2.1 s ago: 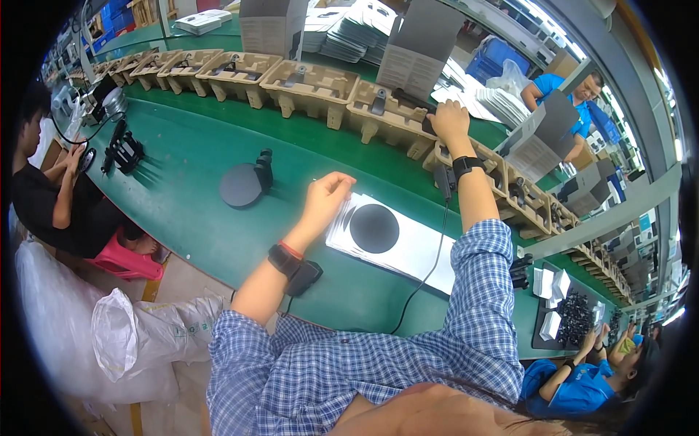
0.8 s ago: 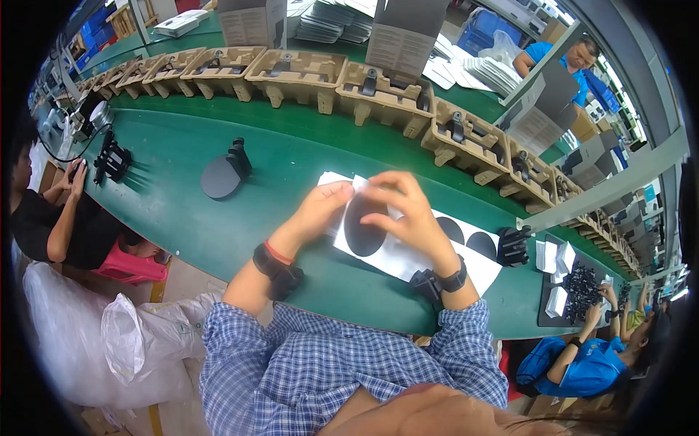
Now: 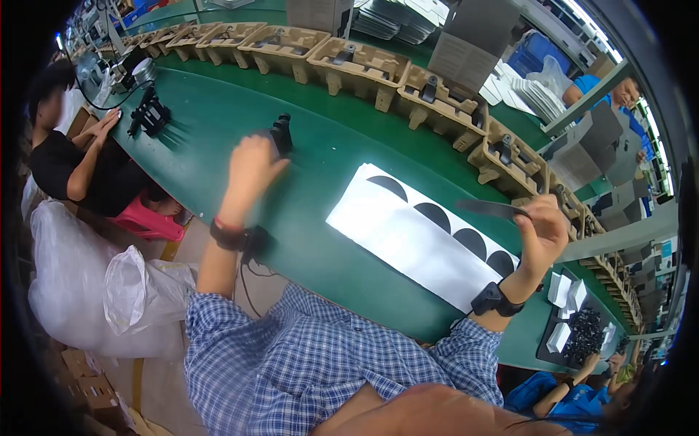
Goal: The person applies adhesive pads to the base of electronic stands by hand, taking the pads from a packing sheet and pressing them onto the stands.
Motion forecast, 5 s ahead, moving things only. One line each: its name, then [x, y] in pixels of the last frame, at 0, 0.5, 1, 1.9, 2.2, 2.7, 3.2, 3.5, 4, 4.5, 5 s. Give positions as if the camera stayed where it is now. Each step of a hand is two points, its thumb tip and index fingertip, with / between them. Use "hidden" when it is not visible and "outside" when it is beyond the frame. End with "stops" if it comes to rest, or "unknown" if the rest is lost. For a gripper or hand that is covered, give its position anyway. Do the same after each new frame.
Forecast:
black round-base stand: [271, 144] [236, 117] [410, 171] [372, 153] [370, 151] [337, 129] [383, 61] [394, 71] [386, 72] hidden hidden
black round adhesive pad: [489, 208] [456, 194] [427, 189] [405, 181] [400, 180] [378, 160] [406, 71] [410, 78] [408, 80] hidden hidden
white backing sheet: [412, 246] [412, 246] [412, 246] [412, 246] [412, 246] [412, 246] [412, 246] [412, 246] [412, 246] [383, 297] [424, 358]
left hand: [284, 164]/[266, 151] [258, 130]/[227, 91] [394, 129]/[437, 133] [393, 145]/[426, 130] [393, 176]/[424, 135] [366, 122]/[397, 120] [299, 128]/[317, 135] [292, 126]/[302, 130] [293, 128]/[302, 131] [296, 127]/[306, 132] [305, 106]/[315, 108]
right hand: [512, 217]/[527, 214] [479, 200]/[491, 187] [468, 180]/[461, 178] [442, 174]/[443, 170] [433, 172]/[439, 169] [407, 163]/[432, 174] [411, 61]/[426, 87] [405, 74]/[422, 82] [403, 89]/[415, 81] [350, 321]/[359, 287] [428, 349]/[439, 350]

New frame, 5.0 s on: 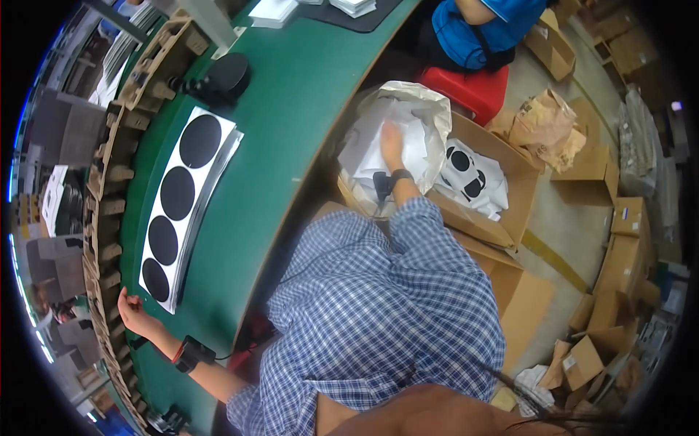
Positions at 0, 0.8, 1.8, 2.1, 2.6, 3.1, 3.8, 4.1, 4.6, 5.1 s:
black round-base stand: [158, 342] [158, 342] [158, 342] [156, 351] [133, 348] [117, 311] [118, 317] [120, 318] [118, 333] [125, 339]
black round adhesive pad: [200, 141] [200, 141] [148, 146] [127, 265] [118, 292] [120, 286] [123, 299] [122, 311] [121, 326] [128, 332]
white backing sheet: [388, 142] [333, 187] hidden hidden hidden hidden hidden hidden hidden hidden
left hand: [122, 295]/[123, 284] [209, 222]/[167, 195] [195, 252]/[169, 238] [157, 336]/[152, 345] [121, 354]/[115, 335] [99, 319]/[90, 280] [101, 325]/[91, 286] [107, 330]/[92, 291] [126, 342]/[96, 299] [130, 345]/[103, 300]
right hand: [381, 134]/[383, 121] [253, 153]/[254, 149] [153, 120]/[135, 114] [120, 247]/[107, 247] [107, 276]/[102, 271] [101, 267]/[103, 264] [105, 282]/[105, 277] [107, 288]/[107, 283] [108, 305]/[88, 285] [93, 280]/[98, 277]

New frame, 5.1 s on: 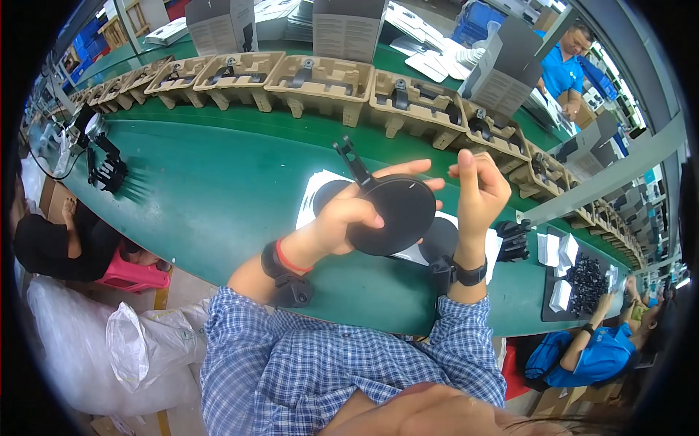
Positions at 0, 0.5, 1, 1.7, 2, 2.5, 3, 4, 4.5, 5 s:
black round-base stand: [391, 214] [372, 200] [356, 195] [339, 190] [334, 187] [317, 172] [319, 115] hidden hidden hidden
black round adhesive pad: [392, 215] [376, 204] [364, 199] [351, 194] [346, 191] [333, 175] [337, 118] hidden hidden hidden
black round adhesive pad: [438, 240] [438, 240] [438, 240] [438, 240] [438, 240] [438, 240] [438, 240] [438, 240] [336, 223] [353, 206]
white backing sheet: [415, 251] [415, 251] [415, 251] [415, 251] [415, 251] [415, 251] [415, 251] [415, 251] [338, 221] [265, 209]
left hand: [376, 219]/[426, 167] [362, 210]/[402, 167] [348, 207]/[393, 164] [336, 200]/[379, 162] [331, 198]/[374, 159] [319, 162]/[353, 131] [284, 129]/[312, 133] [283, 165]/[287, 157] [346, 239]/[355, 188] [274, 170]/[274, 137]
right hand: [453, 156]/[448, 162] [398, 182]/[404, 168] [388, 177]/[394, 162] [376, 173]/[382, 161] [370, 170]/[377, 159] [435, 138]/[429, 140] [336, 119]/[365, 128] [369, 120]/[376, 114] [370, 218]/[389, 206] [432, 207]/[438, 198]

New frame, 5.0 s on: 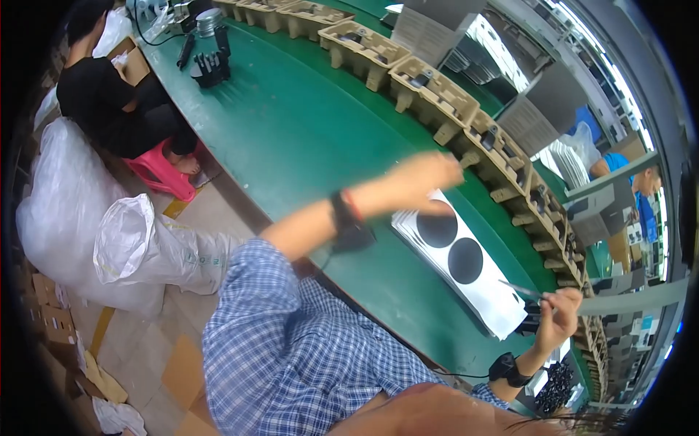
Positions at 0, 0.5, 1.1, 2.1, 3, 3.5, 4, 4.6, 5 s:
black round-base stand: hidden hidden hidden [289, 124] [463, 209] [455, 205] [449, 202] [442, 197] [431, 194]
stack of black stands: [212, 70] [210, 68] [230, 72] [261, 115] stops
black round adhesive pad: [524, 291] [510, 302] [501, 292] [468, 239] [456, 219] [451, 217] [445, 212] [436, 209] [425, 207]
left hand: [443, 208]/[454, 178] [211, 59]/[194, 59] [231, 68]/[228, 72] [297, 136]/[290, 101] [463, 152]/[498, 177] [459, 153]/[492, 177] unknown
right hand: [544, 303]/[552, 301] [525, 304]/[531, 303] [513, 290]/[521, 289] [499, 248]/[512, 244] [500, 217]/[500, 211] [492, 207]/[492, 204] [486, 201]/[486, 198] [466, 196]/[478, 195] [468, 191]/[492, 179]

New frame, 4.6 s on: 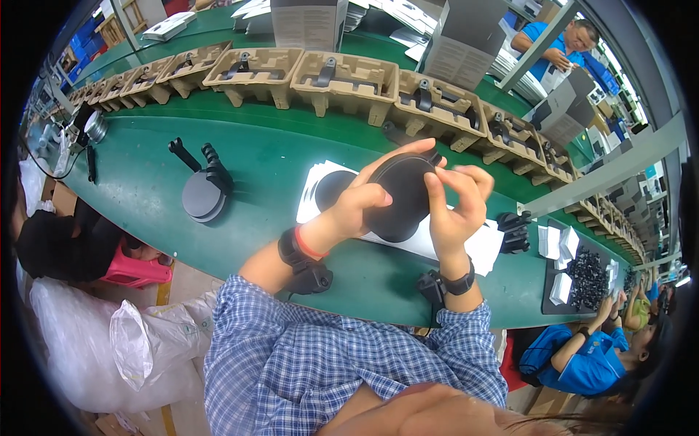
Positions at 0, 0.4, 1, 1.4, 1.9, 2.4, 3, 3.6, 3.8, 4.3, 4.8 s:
black round-base stand: [400, 193] [387, 197] [378, 164] [409, 76] [398, 87] hidden hidden hidden hidden hidden hidden
black round-base stand: [202, 195] [202, 195] [202, 195] [202, 195] [202, 195] [202, 195] [202, 195] [173, 183] [135, 184] [213, 167] [213, 157]
black round adhesive pad: [401, 194] [388, 198] [380, 165] [410, 76] [399, 87] hidden hidden hidden hidden hidden hidden
black round adhesive pad: [395, 230] [395, 230] [395, 230] [395, 230] [395, 230] [342, 208] [435, 169] [349, 187] [332, 191] [268, 169] [267, 162]
white backing sheet: [421, 234] [421, 234] [421, 234] [421, 234] [421, 234] [369, 222] [337, 211] [287, 224] stops
left hand: [387, 194]/[426, 143] [366, 184]/[422, 146] [338, 127]/[375, 114] [302, 143]/[314, 141] [283, 152]/[291, 153] [334, 221]/[338, 178] [328, 222]/[330, 179] [203, 188]/[190, 161] [165, 184]/[151, 155] [259, 129]/[315, 108] [264, 131]/[316, 106]
right hand: [425, 177]/[436, 171] [424, 174]/[443, 144] [367, 189]/[396, 201] [405, 75]/[420, 96] [396, 84]/[403, 74] [356, 178]/[361, 170] [472, 170]/[480, 159] [406, 183]/[414, 172] [391, 185]/[399, 172] [348, 149]/[348, 145] [340, 147]/[342, 145]

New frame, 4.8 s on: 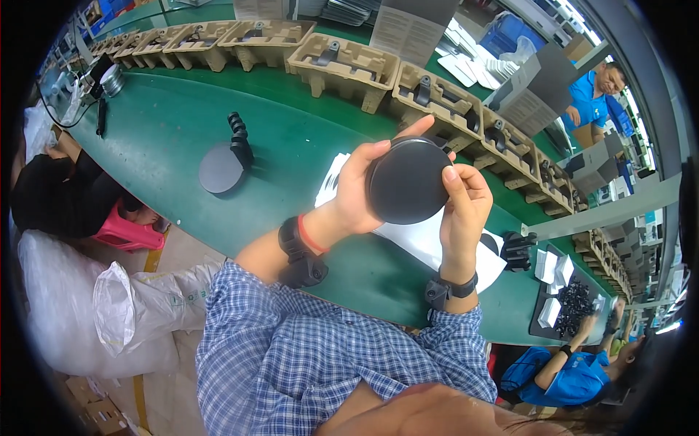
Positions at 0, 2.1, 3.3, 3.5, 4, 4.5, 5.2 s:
black round-base stand: [406, 179] [402, 78] hidden hidden hidden hidden hidden
black round-base stand: [221, 169] [221, 169] [221, 169] [221, 169] [221, 169] [217, 150] [356, 160]
black round adhesive pad: [411, 182] [401, 77] hidden hidden hidden hidden hidden
black round adhesive pad: [391, 202] [391, 202] [332, 176] [325, 183] [457, 167] [368, 154] [357, 159]
white backing sheet: [421, 237] [421, 237] [359, 202] [343, 210] [337, 173] [313, 204] [313, 204]
left hand: [382, 136]/[428, 121] [304, 137]/[314, 133] [323, 167]/[320, 165] [315, 157]/[315, 167] [304, 156]/[291, 155] [214, 167]/[200, 128] [301, 93]/[351, 89]
right hand: [448, 172]/[447, 169] [398, 76]/[417, 88] [339, 166]/[342, 148] [326, 180]/[323, 148] [451, 174]/[457, 160] [386, 164]/[390, 137] [386, 143]/[382, 140]

